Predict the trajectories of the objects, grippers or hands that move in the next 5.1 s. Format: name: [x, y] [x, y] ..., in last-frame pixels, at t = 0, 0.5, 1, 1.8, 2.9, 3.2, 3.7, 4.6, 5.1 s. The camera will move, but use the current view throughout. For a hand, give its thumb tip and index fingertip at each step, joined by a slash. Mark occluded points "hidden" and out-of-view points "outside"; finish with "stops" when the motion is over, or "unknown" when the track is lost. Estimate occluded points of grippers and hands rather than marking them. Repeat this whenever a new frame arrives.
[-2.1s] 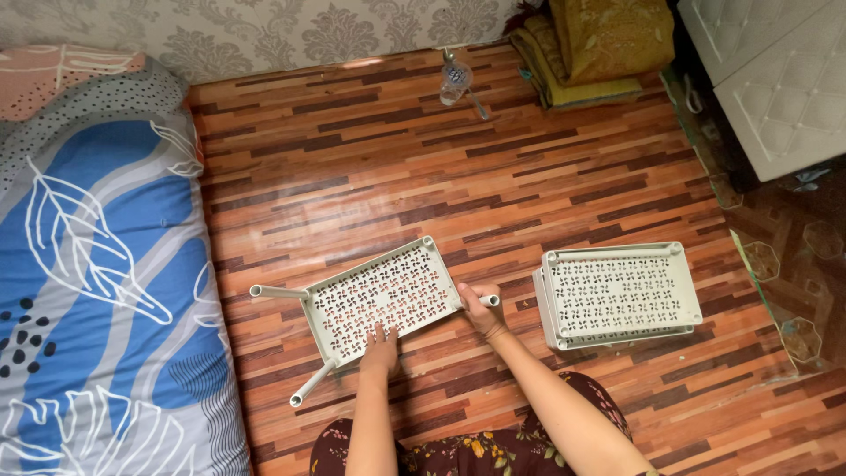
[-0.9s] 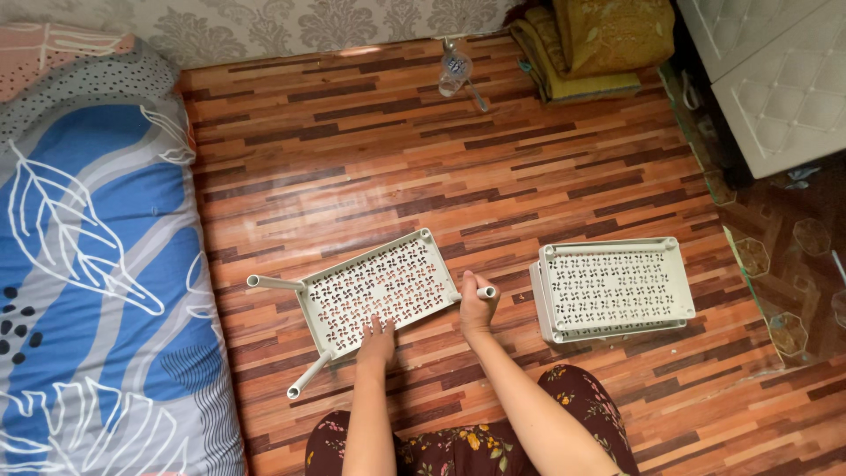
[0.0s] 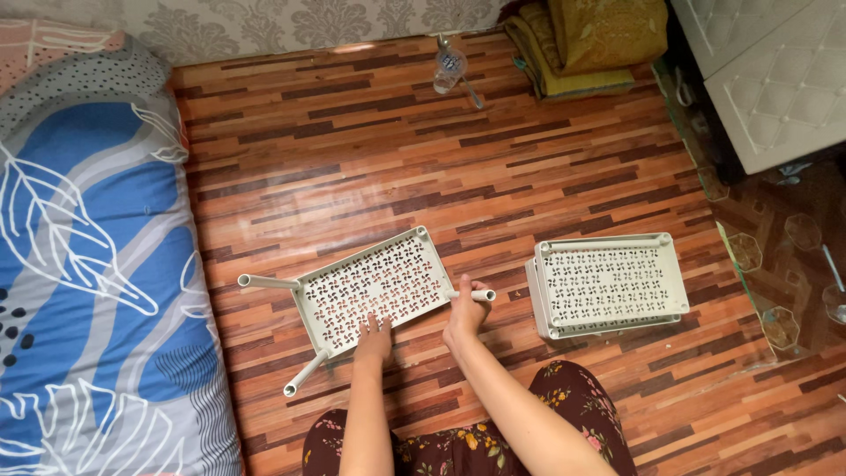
right hand: [467, 275]/[469, 286] [458, 276]/[464, 295] [449, 297]/[468, 308] [466, 269]/[465, 290] [449, 287]/[456, 304] [457, 280]/[455, 294] [450, 293]/[466, 313] [453, 279]/[456, 287] [458, 291]/[464, 285]

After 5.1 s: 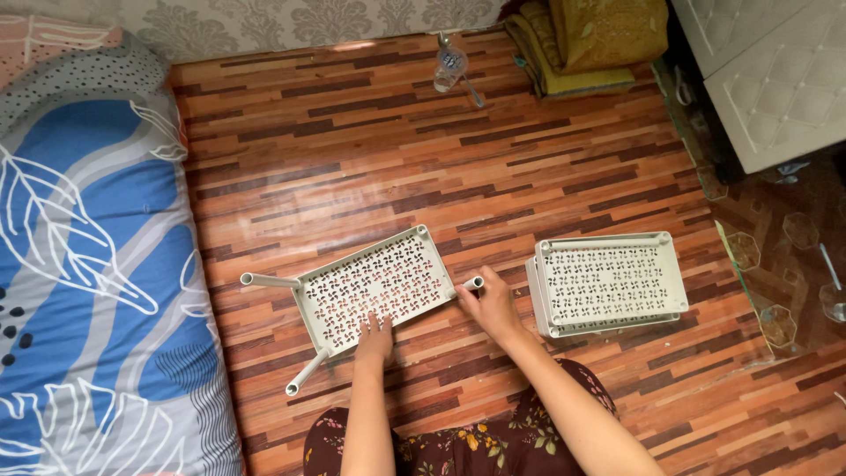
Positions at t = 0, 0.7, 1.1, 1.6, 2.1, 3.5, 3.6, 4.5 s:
white perforated plastic shelf tray: [375, 290] [375, 290] [375, 290] [375, 290] [375, 290] [382, 288] [384, 292] [379, 261]
white plastic tube leg: [467, 287] [473, 293] [515, 266] [617, 266] [618, 250] [615, 262] stops
white plastic tube leg: [308, 370] [308, 370] [308, 370] [308, 370] [308, 370] [319, 357] [321, 362] [435, 307]
left hand: [377, 342]/[386, 314] [379, 341]/[386, 313] [378, 347]/[386, 314] [371, 350]/[381, 314] [371, 353]/[383, 315] [296, 369]/[290, 341] [295, 359]/[285, 334] [355, 333]/[343, 341]
right hand: [458, 291]/[464, 285] [466, 299]/[467, 291] [521, 267]/[520, 262] [636, 259]/[635, 262] [620, 246]/[621, 247] [313, 397]/[306, 346] [288, 406]/[287, 377] [430, 330]/[436, 327]

